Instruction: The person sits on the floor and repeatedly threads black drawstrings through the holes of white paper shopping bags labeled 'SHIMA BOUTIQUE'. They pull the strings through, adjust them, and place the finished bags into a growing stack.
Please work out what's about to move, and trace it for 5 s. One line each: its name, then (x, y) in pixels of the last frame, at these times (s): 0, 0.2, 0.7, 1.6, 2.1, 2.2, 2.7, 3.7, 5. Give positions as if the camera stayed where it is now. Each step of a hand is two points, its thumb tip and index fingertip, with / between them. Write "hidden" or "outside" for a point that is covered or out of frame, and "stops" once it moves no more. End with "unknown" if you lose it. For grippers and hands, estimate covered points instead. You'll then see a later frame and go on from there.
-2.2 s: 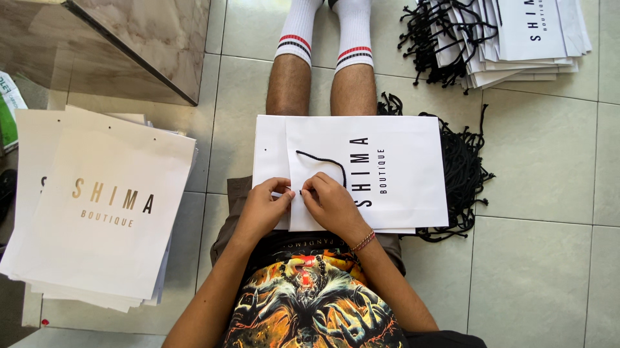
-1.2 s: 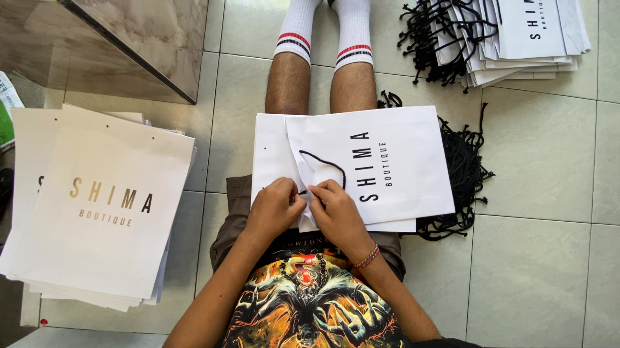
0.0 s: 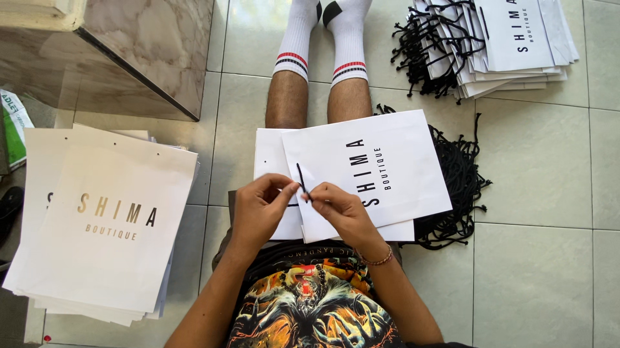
white SHIMA BOUTIQUE paper bag: (367, 174) (367, 174) (367, 174) (368, 175) (384, 165) (347, 188) (331, 184) (353, 187) (353, 187)
black drawstring cord: (304, 189) (304, 187) (306, 192) (300, 181) (271, 138) (261, 116) (245, 160) (259, 166) (259, 166)
black drawstring cord: hidden hidden hidden hidden hidden hidden hidden (329, 196) (357, 172)
left hand: (298, 185)/(295, 183) (309, 198)/(306, 194) (306, 202)/(309, 196) (301, 197)/(281, 167) (258, 177)/(268, 163) (245, 162)/(255, 163) (261, 194)/(252, 170) (295, 199)/(304, 197) (300, 192)/(290, 168)
right hand: (310, 201)/(300, 195) (307, 201)/(301, 187) (316, 200)/(309, 195) (390, 155)/(420, 136) (474, 172)/(475, 166) (438, 179)/(434, 184) (405, 194)/(405, 190) (375, 178)/(369, 172) (304, 194)/(302, 189)

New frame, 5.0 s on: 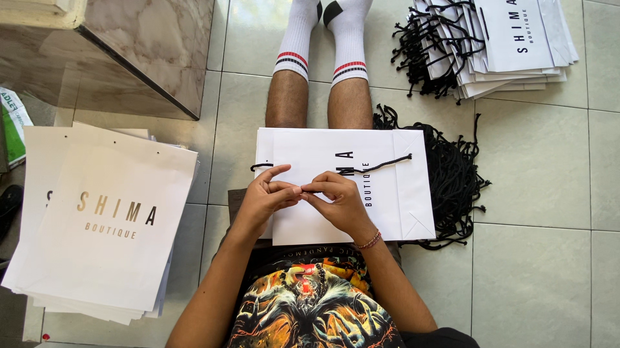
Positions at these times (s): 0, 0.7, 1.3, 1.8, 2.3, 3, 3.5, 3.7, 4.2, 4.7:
black drawstring cord: (356, 172) (351, 158) (349, 167) (281, 169) (294, 176) (304, 181) (303, 174) (304, 175) (306, 174) (375, 175)
left hand: (300, 192)/(289, 168) (289, 180)/(280, 163) (286, 175)/(288, 170) (219, 163)/(222, 158) (293, 176)/(285, 165) (296, 180)/(299, 184) (302, 182)/(302, 178) (303, 182)/(303, 176) (301, 176)/(304, 173) (279, 179)/(271, 160)
right hand: (303, 194)/(302, 189) (288, 163)/(291, 165) (296, 178)/(290, 172) (300, 178)/(292, 167) (296, 182)/(296, 173) (303, 181)/(306, 185) (311, 176)/(306, 175) (313, 175)/(309, 175) (315, 166)/(304, 166) (482, 189)/(477, 184)

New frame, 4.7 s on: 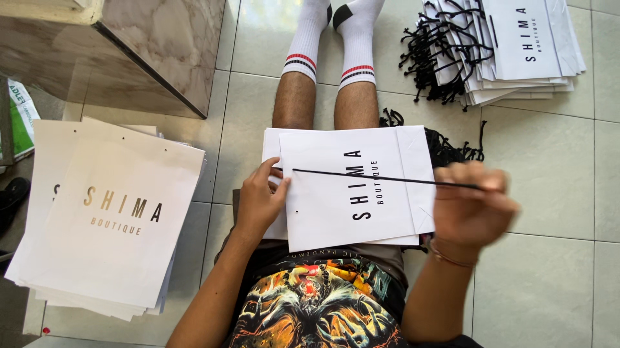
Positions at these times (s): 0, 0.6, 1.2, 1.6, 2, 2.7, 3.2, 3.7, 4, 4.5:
white SHIMA BOUTIQUE paper bag: (356, 187) (366, 183) (366, 183) (367, 182) (367, 182) (371, 178) (373, 172) stops
black drawstring cord: (386, 179) (330, 178) (329, 175) (337, 179) (339, 180) (337, 181) (292, 206) (308, 190) (312, 189) (312, 192)
left hand: (287, 180)/(280, 160) (313, 185)/(322, 184) (311, 199)/(302, 184) (291, 206)/(291, 198) (296, 206)/(295, 196) (296, 205)/(294, 206) (240, 197)/(248, 208) (303, 195)/(309, 185) (321, 199)/(317, 192) (314, 199)/(317, 195)
right hand: (493, 196)/(488, 192) (323, 195)/(320, 191) (315, 199)/(314, 197) (305, 206)/(308, 207) (303, 205)/(305, 206) (312, 208)/(309, 200) (310, 217)/(306, 200) (325, 194)/(316, 191) (320, 199)/(313, 187) (319, 197)/(318, 192)

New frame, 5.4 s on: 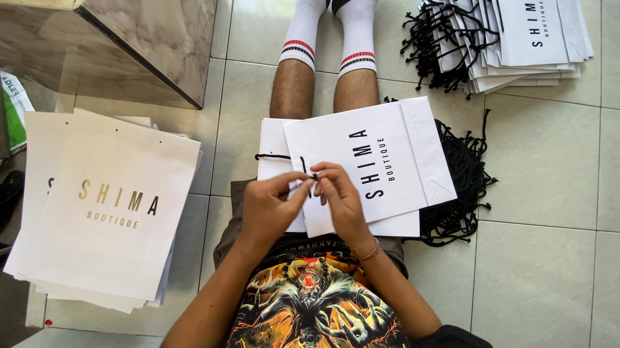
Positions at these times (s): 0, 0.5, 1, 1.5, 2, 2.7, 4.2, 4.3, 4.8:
white SHIMA BOUTIQUE paper bag: (370, 164) (366, 169) (364, 152) (359, 148) (355, 145) (543, 34) stops
white SHIMA BOUTIQUE paper bag: (338, 177) (338, 177) (338, 177) (338, 177) (338, 177) (344, 181) (347, 177) (347, 177) (361, 177)
black drawstring cord: (272, 156) (262, 159) (276, 169) (266, 162) (271, 151) hidden hidden hidden hidden
black drawstring cord: (312, 177) (306, 185) (294, 161) (303, 170) (304, 164) (507, 29) stops
left hand: (309, 184)/(311, 179) (295, 175)/(292, 164) (252, 150)/(247, 148) (297, 183)/(300, 181) (296, 182)/(301, 182) (289, 181)/(265, 161) (286, 178)/(282, 160) (287, 178)/(282, 159) (287, 172)/(278, 157)
right hand: (324, 180)/(315, 179) (319, 209)/(304, 197) (332, 203)/(322, 201) (310, 231)/(311, 229) (370, 187)/(401, 159) (416, 171)/(438, 160) (343, 180)/(345, 176) (345, 178)/(342, 167) (349, 172)/(344, 167)

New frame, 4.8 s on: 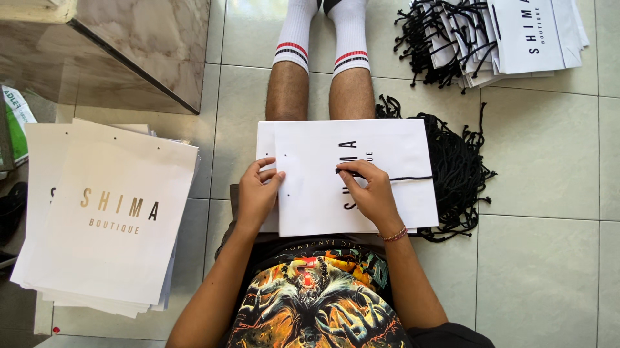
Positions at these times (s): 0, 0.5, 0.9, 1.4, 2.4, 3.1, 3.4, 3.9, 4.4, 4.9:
white SHIMA BOUTIQUE paper bag: (355, 177) (365, 176) (365, 176) (366, 176) (365, 175) (366, 175) (367, 174) (362, 175) stops
black drawstring cord: (392, 179) (376, 173) (371, 174) (371, 173) (367, 174) (366, 175) (288, 171) (307, 175) stops
left hand: (282, 174)/(273, 160) (320, 188)/(317, 178) (302, 187)/(295, 171) (288, 176)/(285, 160) (296, 170)/(294, 171) (297, 176)/(297, 174) (248, 159)/(252, 155) (295, 168)/(293, 157) (307, 175)/(308, 177) (306, 181)/(308, 177)
right hand: (342, 172)/(336, 167) (313, 186)/(315, 179) (308, 186)/(304, 184) (302, 163)/(305, 163) (305, 171)/(299, 167) (306, 172)/(299, 166) (298, 174)/(300, 161) (317, 176)/(309, 173) (315, 176)/(314, 175) (315, 175)/(315, 174)

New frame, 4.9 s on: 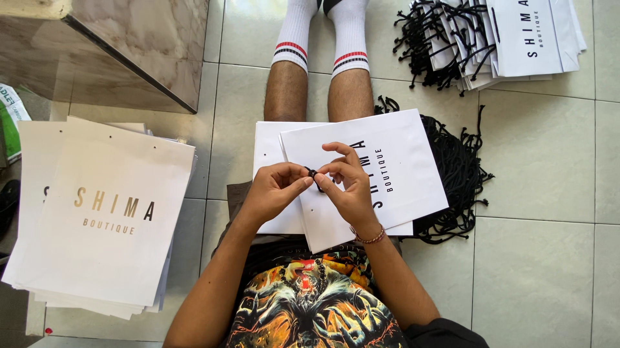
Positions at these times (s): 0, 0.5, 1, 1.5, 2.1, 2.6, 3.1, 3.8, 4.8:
white SHIMA BOUTIQUE paper bag: (364, 178) (364, 178) (360, 173) (372, 172) (372, 172) (372, 172) (372, 172) (369, 170) (370, 167)
black drawstring cord: (313, 174) (316, 175) (370, 162) (324, 172) (322, 165) (325, 162) (331, 170) (329, 167) (336, 171)
left hand: (307, 181)/(309, 177) (310, 176)/(312, 174) (299, 177)/(285, 147) (310, 170)/(320, 173) (318, 191)/(321, 183) (322, 192)/(319, 177) (317, 191)/(314, 181) (298, 196)/(294, 183) (307, 190)/(308, 191)
right hand: (317, 175)/(317, 175) (322, 172)/(321, 173) (416, 164)/(420, 160) (321, 190)/(325, 178) (320, 201)/(316, 180) (327, 194)/(308, 174) (317, 193)/(317, 189) (315, 191)/(315, 192) (315, 196)/(309, 186)

